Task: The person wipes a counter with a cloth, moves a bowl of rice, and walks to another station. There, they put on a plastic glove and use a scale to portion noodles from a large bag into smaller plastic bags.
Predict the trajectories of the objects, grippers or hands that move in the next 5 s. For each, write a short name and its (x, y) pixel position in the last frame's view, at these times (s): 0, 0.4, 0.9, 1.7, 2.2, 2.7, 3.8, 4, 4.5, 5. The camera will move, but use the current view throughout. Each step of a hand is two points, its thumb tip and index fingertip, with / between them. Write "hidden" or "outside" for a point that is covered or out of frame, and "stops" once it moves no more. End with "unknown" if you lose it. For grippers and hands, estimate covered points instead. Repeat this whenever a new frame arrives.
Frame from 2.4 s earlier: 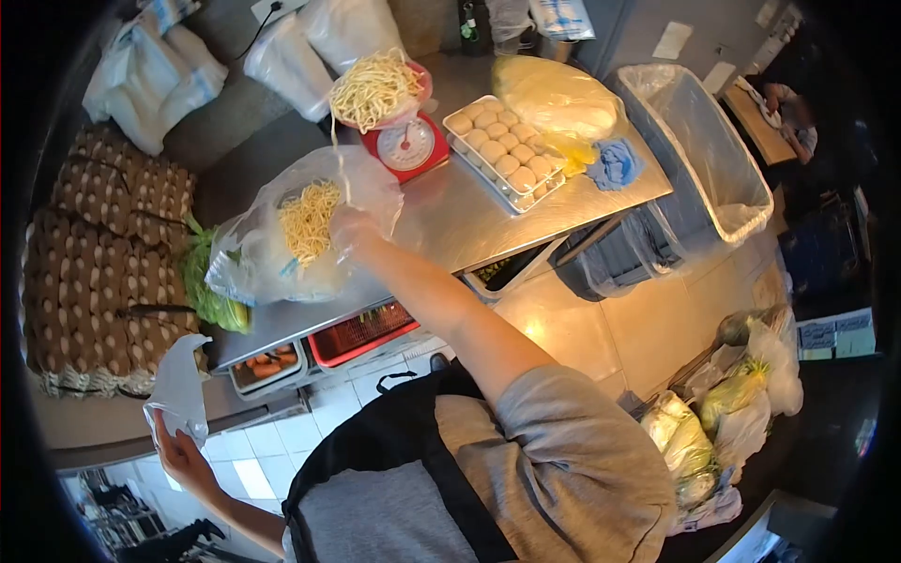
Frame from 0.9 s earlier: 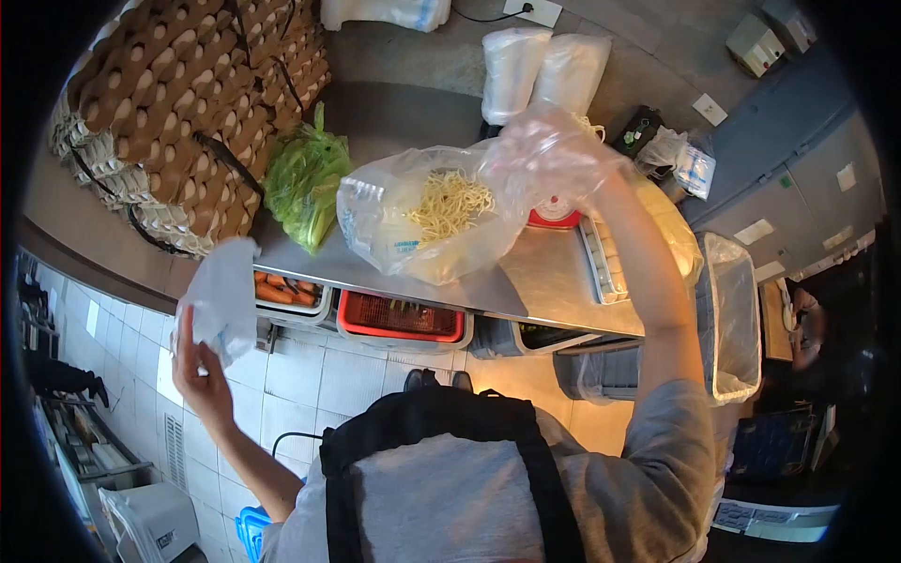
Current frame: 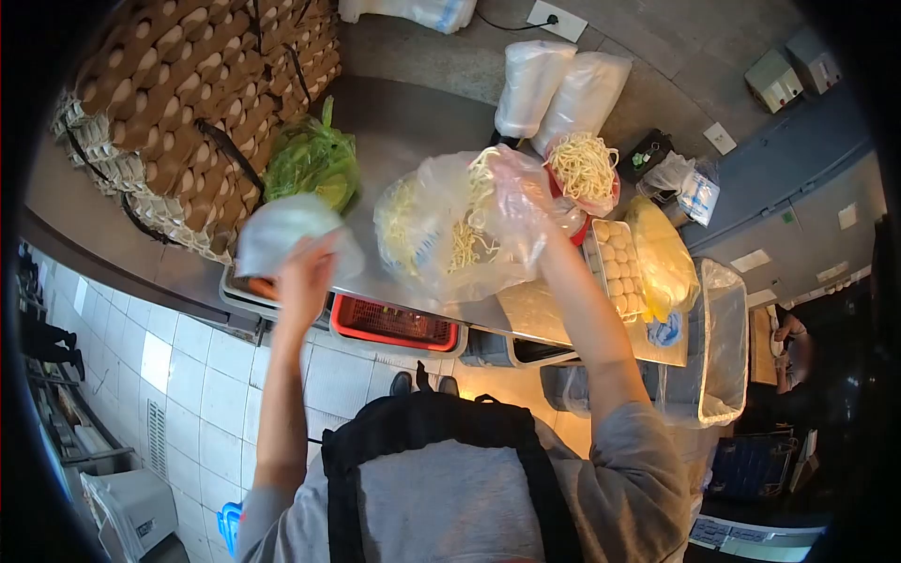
small clear plastic bag: (293, 236) (388, 186) (394, 186) (399, 359) (328, 318) (247, 257) (489, 141) (462, 154) (447, 81) (318, 252)
large plastic bag of noodles: (453, 228) (469, 236) stops
handful of yellow noodles: (581, 166) (581, 166) (581, 166) (581, 166) (581, 166) (581, 166) (604, 154) (634, 148) (494, 201) (483, 226)
left hand: (332, 259)/(334, 236) (432, 228)/(429, 215) (405, 208)/(403, 183) (363, 382)/(378, 354) (298, 377)/(287, 333) (222, 298)/(205, 260) (492, 234)/(509, 219) (454, 201)/(472, 179) (430, 146)/(405, 89) (330, 288)/(293, 258)
right hand: (491, 162)/(487, 156) (527, 151)/(524, 143) (621, 106)/(616, 103) (743, 288)/(737, 285) (703, 209)/(688, 194) (652, 151)/(644, 155) (607, 147)/(600, 145) (645, 140)/(632, 130) (512, 191)/(496, 171) (503, 209)/(500, 188)

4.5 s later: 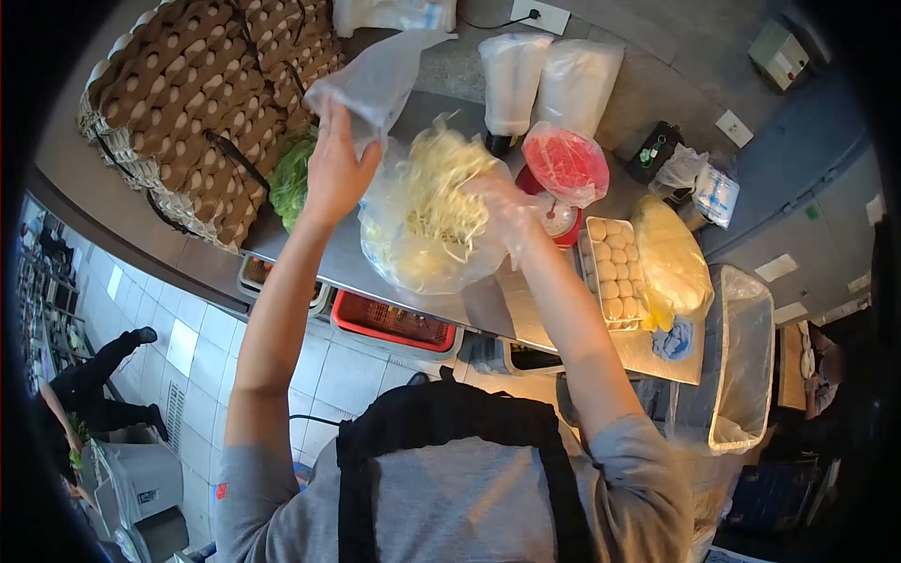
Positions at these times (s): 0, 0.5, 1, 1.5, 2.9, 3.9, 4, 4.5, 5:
small clear plastic bag: (374, 80) (285, 238) (311, 228) (373, 168) (330, 213) (355, 260) (350, 275) (326, 316) (319, 334)
large plastic bag of noodles: (429, 236) (429, 236) (429, 236) (445, 228) stops
handful of yellow noodles: (445, 190) (456, 220) (453, 219) (470, 165) (569, 159) stops
left hand: (367, 140)/(337, 94) (293, 269)/(265, 242) (323, 246)/(325, 223) (425, 198)/(428, 176) (383, 247)/(399, 235) (424, 245)/(430, 221) (412, 253)/(423, 233) (300, 310)/(310, 300) (287, 335)/(303, 329)
right hand: (466, 180)/(455, 163) (477, 204)/(479, 183) (467, 221)/(471, 215) (459, 179)/(449, 178) (470, 241)/(475, 236) (581, 100)/(573, 100) (594, 94)/(585, 93) (531, 158)/(531, 149) (576, 132)/(571, 120)

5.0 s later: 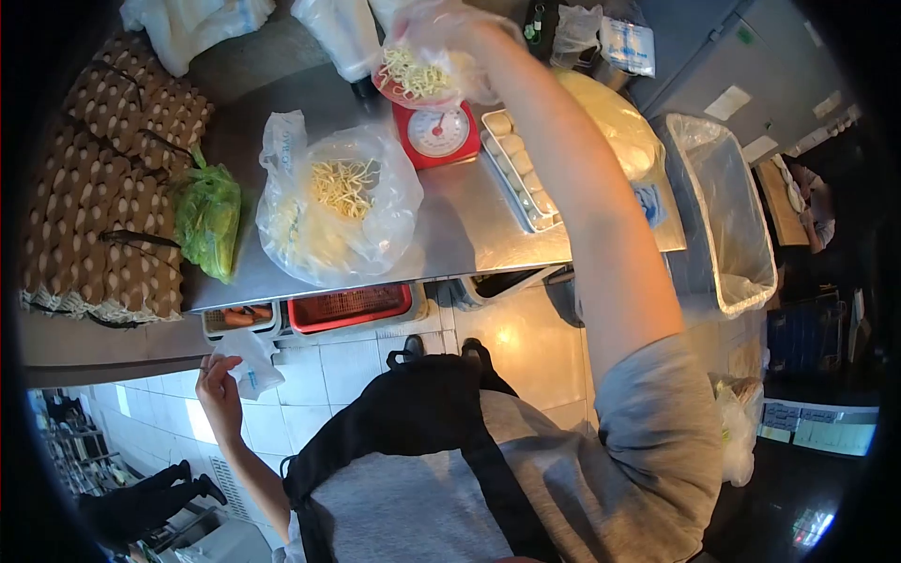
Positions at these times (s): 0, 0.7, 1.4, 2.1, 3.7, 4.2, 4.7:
small clear plastic bag: (251, 362) (257, 346) (216, 374) (259, 255) hidden (237, 343) (234, 344)
large plastic bag of noodles: (339, 201) (339, 201) (339, 201) (348, 183) (333, 202) stops
left hand: (224, 377)/(234, 364) (226, 363)/(238, 356) (197, 396)/(200, 383) (309, 239)/(299, 235) unknown
right hand: (412, 35)/(403, 27) (356, 230)/(356, 222) (363, 211)/(360, 198) (293, 188)/(300, 181) unknown

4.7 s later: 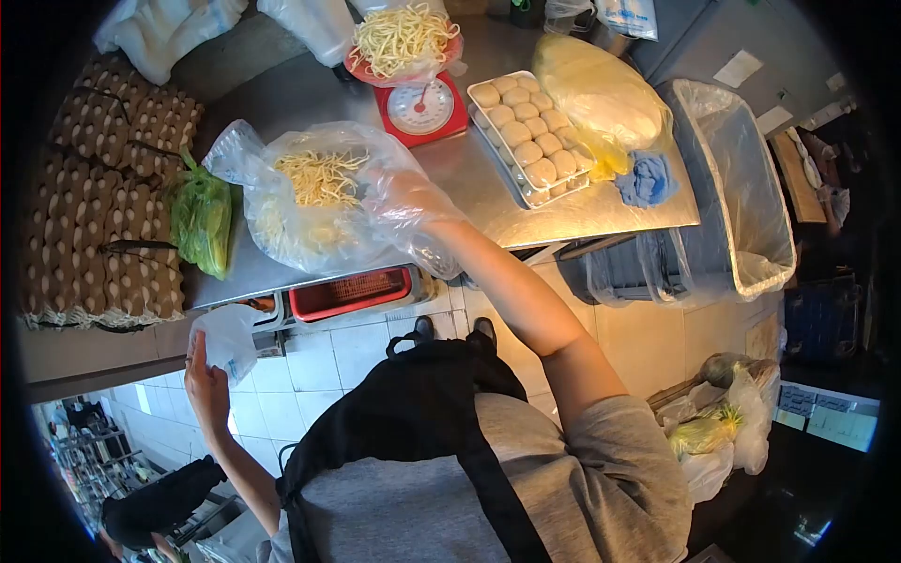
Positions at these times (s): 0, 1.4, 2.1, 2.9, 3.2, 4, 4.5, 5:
small clear plastic bag: (225, 341) (231, 384) (234, 403) (242, 399) (243, 402) (238, 424) stops
left hand: (207, 375)/(200, 334) (209, 409)/(212, 388) (208, 418)/(212, 407) (218, 414)/(223, 399) (219, 418)/(226, 403) (217, 442)/(222, 429) (213, 431)/(220, 416) (222, 433)/(227, 421)
right hand: (370, 202)/(368, 182) (472, 46)/(486, 47) (437, 37)/(434, 22) (464, 46)/(473, 30) (425, 53)/(428, 41) (393, 40)/(380, 24) (409, 15)/outside (417, 22)/(395, 12)

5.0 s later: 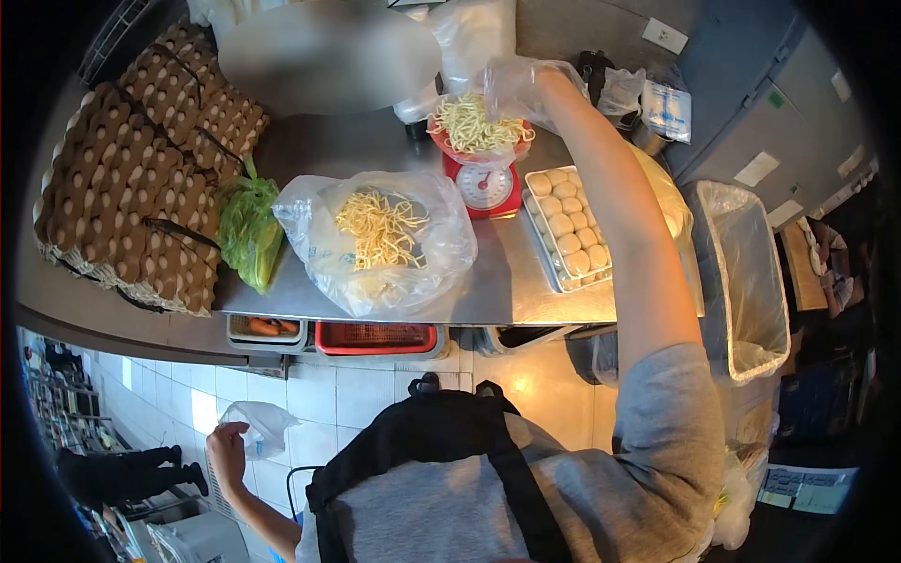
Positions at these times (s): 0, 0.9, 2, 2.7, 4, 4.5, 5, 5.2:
small clear plastic bag: (259, 428) (236, 415) (444, 136) (405, 180) (407, 152) stops
handful of yellow noodles: (476, 122) (497, 87) (490, 220) (402, 171) (405, 160) stops
left hand: (235, 437)/(244, 428) (213, 435)/(212, 415) (487, 199)/(531, 178) (387, 232)/(396, 174) (362, 116)/(374, 99) (634, 225)/(658, 216) (676, 279)/(683, 265) (645, 141)/(652, 120)
right hand: (504, 112)/(484, 95) (490, 86)/(491, 80) (507, 219)/(503, 204) (399, 242)/(392, 221) (595, 338)/(588, 346) (534, 481)/(533, 476) (582, 491)/(582, 491) (592, 485)/(591, 488)

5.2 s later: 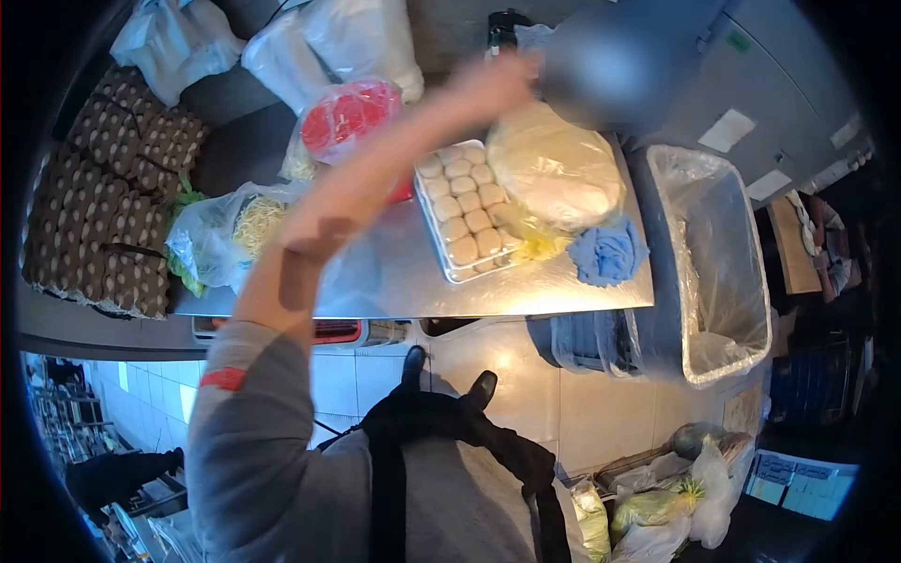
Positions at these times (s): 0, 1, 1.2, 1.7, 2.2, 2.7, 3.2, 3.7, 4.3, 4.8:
small clear plastic bag: hidden hidden hidden hidden hidden (456, 202) (418, 275) (123, 179) (107, 286) (156, 225)
large plastic bag of noodles: (237, 235) (237, 235) (237, 235) (237, 235) (237, 235) (237, 235) (237, 235) (237, 235) (260, 267) (263, 247)

